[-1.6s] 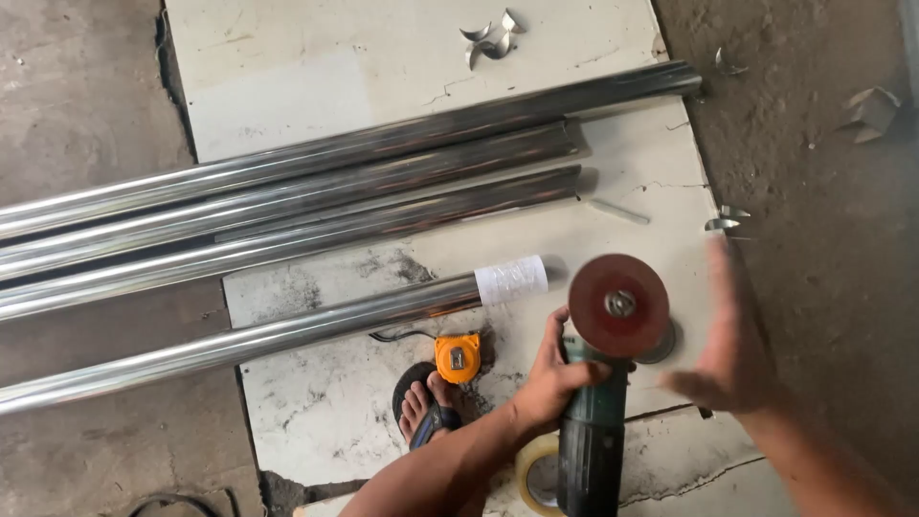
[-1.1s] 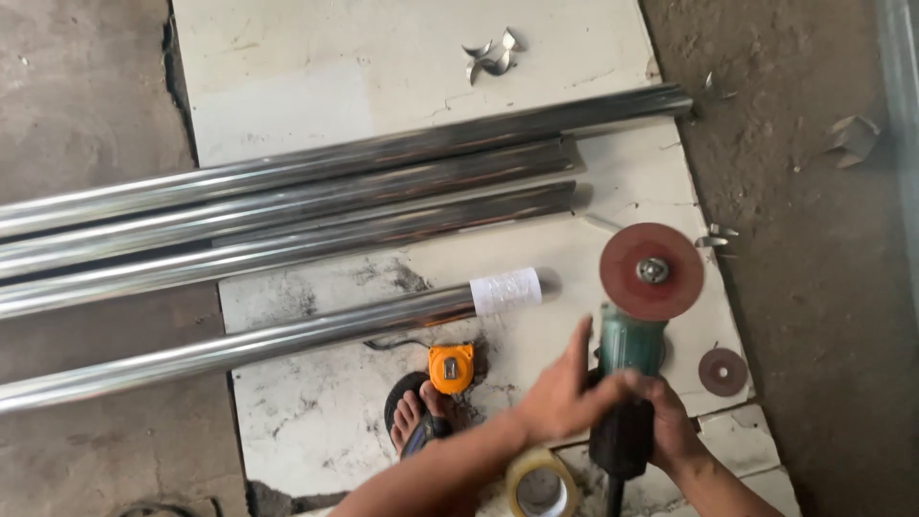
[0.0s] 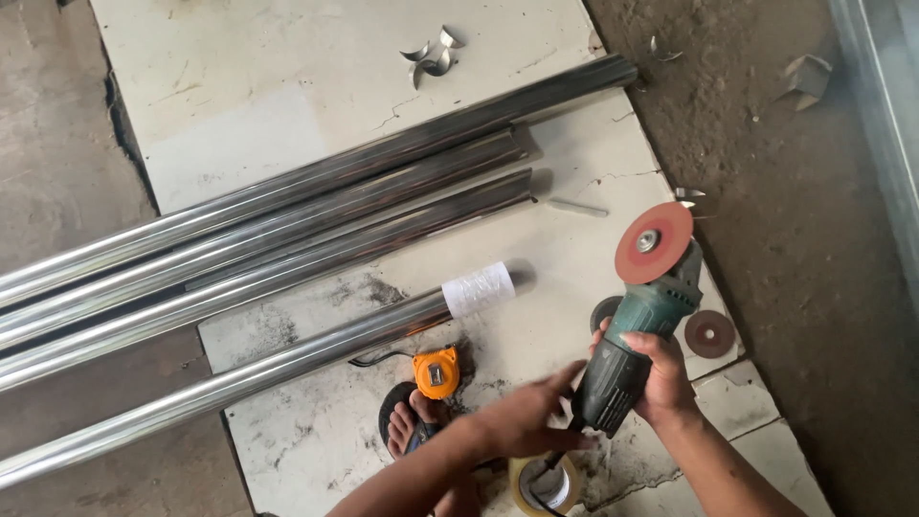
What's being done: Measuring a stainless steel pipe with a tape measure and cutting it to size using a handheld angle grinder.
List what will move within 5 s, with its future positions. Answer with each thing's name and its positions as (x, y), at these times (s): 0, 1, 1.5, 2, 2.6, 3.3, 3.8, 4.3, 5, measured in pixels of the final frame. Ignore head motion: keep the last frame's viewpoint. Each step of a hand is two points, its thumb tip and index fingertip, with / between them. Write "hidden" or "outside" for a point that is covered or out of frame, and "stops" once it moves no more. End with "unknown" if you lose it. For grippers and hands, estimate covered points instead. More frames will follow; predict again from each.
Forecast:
green angle grinder: (642, 325) (805, 383) (702, 322) (718, 352) (723, 372) (753, 377) (750, 366) (730, 358) (726, 361)
steel pipe with white paper wrap: (437, 304) (433, 303) (416, 309) (450, 306) (471, 303) (474, 314) (471, 315) (463, 321) (464, 317)
left hand: (593, 448)/(590, 358) (401, 338)/(430, 288) (400, 350)/(420, 297) (440, 338)/(436, 302) (485, 329)/(460, 265) (476, 335)/(480, 319) (466, 338)/(473, 327) (456, 346)/(460, 335) (456, 343)/(471, 319)
right hand: (629, 338)/(612, 324) (770, 379)/(773, 378) (686, 330)/(679, 336) (707, 358)/(712, 313) (703, 383)/(710, 386) (731, 386)/(725, 383) (728, 375)/(730, 382) (710, 369)/(712, 376) (705, 369)/(703, 357)

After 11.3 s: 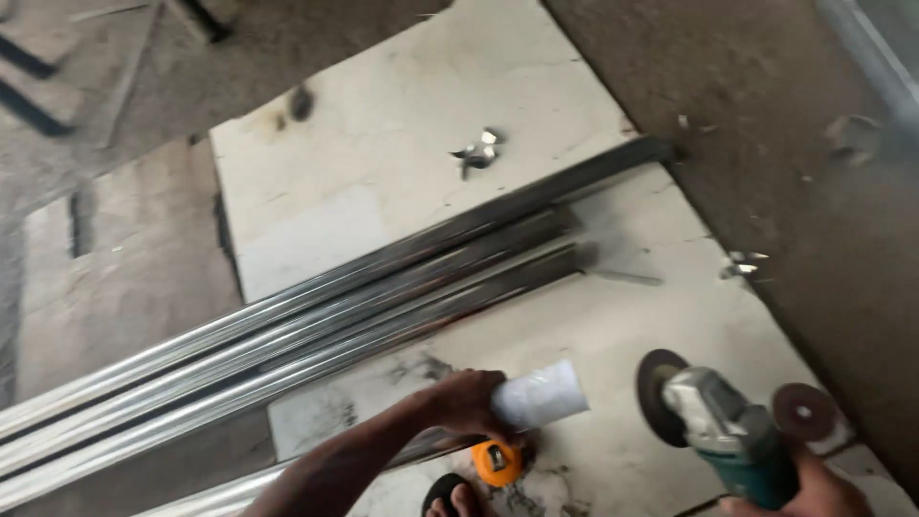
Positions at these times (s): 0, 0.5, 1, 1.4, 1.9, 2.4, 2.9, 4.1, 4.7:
green angle grinder: (747, 462) (693, 493) (677, 492) (672, 496) (672, 499) (664, 489) stops
right hand: outside/(754, 453) outside/(702, 465) outside/(687, 461) outside/(688, 462) outside/(683, 471) outside/(678, 459) stops

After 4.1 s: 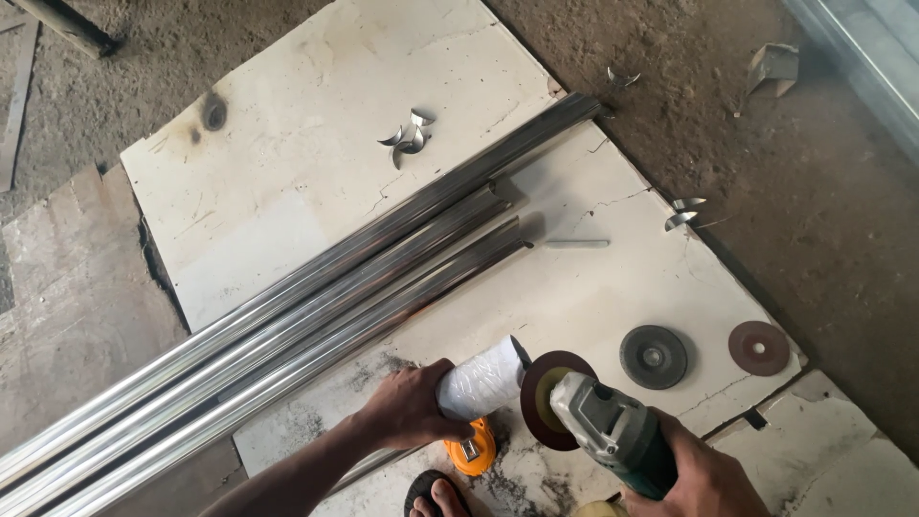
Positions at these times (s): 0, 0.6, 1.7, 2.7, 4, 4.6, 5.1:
left hand: (471, 436)/(459, 387) (466, 433)/(458, 383) (452, 434)/(459, 398) (455, 430)/(460, 394) (456, 433)/(460, 401) stops

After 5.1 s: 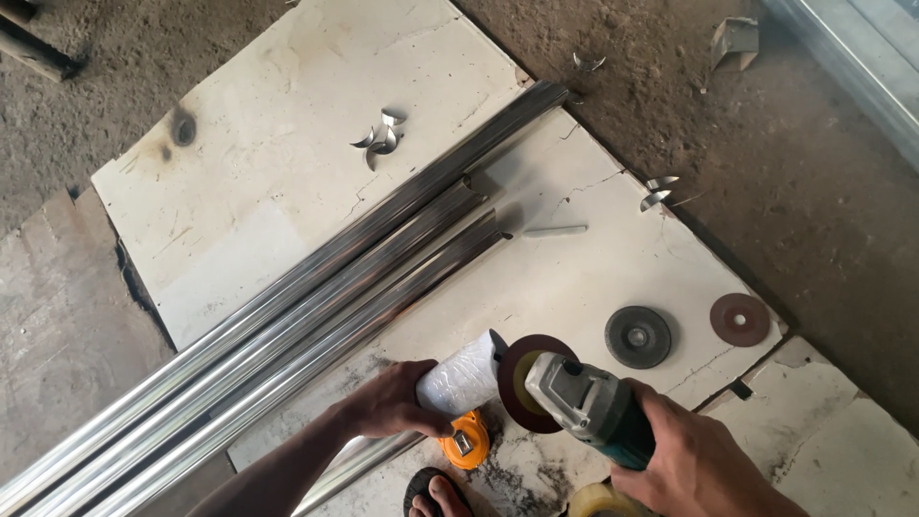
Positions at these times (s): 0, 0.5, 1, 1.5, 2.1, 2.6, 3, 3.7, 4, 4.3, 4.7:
green angle grinder: (609, 415) (613, 411) (623, 399) (617, 400) (626, 389) (603, 409) (610, 406) stops
left hand: (447, 435)/(449, 398) (447, 436)/(448, 400) (446, 435)/(447, 402) (439, 435)/(443, 415) (430, 432)/(444, 418) (432, 429)/(429, 416) (434, 432)/(423, 421) (432, 433)/(430, 421) (432, 432)/(433, 420) stops
right hand: (615, 473)/(618, 397) (620, 464)/(619, 386) (630, 454)/(633, 378) (624, 451)/(628, 365) (632, 442)/(641, 363) (616, 466)/(618, 381) (618, 462)/(627, 372) (619, 462)/(632, 370) (622, 465)/(634, 371) (618, 467)/(629, 371) (617, 466)/(624, 387)

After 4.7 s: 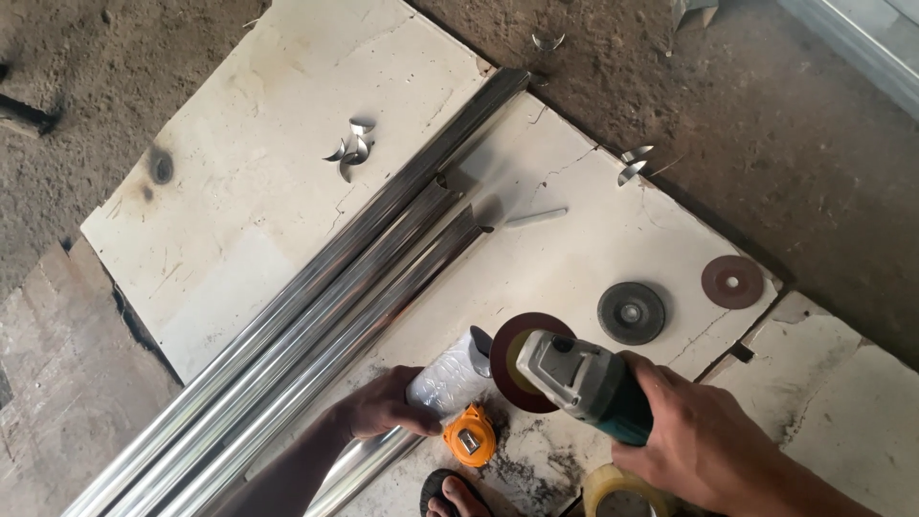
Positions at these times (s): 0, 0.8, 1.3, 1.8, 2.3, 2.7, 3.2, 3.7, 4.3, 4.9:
green angle grinder: (603, 391) (601, 391) (593, 408) (594, 414) (590, 411) (591, 407) (596, 419) stops
left hand: (438, 433)/(433, 419) (449, 435)/(449, 400) (454, 434)/(449, 399) (450, 432)/(446, 395) (453, 436)/(447, 399) (454, 437)/(447, 401) (452, 436)/(445, 399) (454, 435)/(444, 394) stops
right hand: (614, 449)/(615, 368) (601, 440)/(598, 381) (583, 455)/(587, 396) (590, 452)/(588, 398) (587, 456)/(580, 405) (591, 457)/(588, 407) (588, 466)/(582, 412) stops

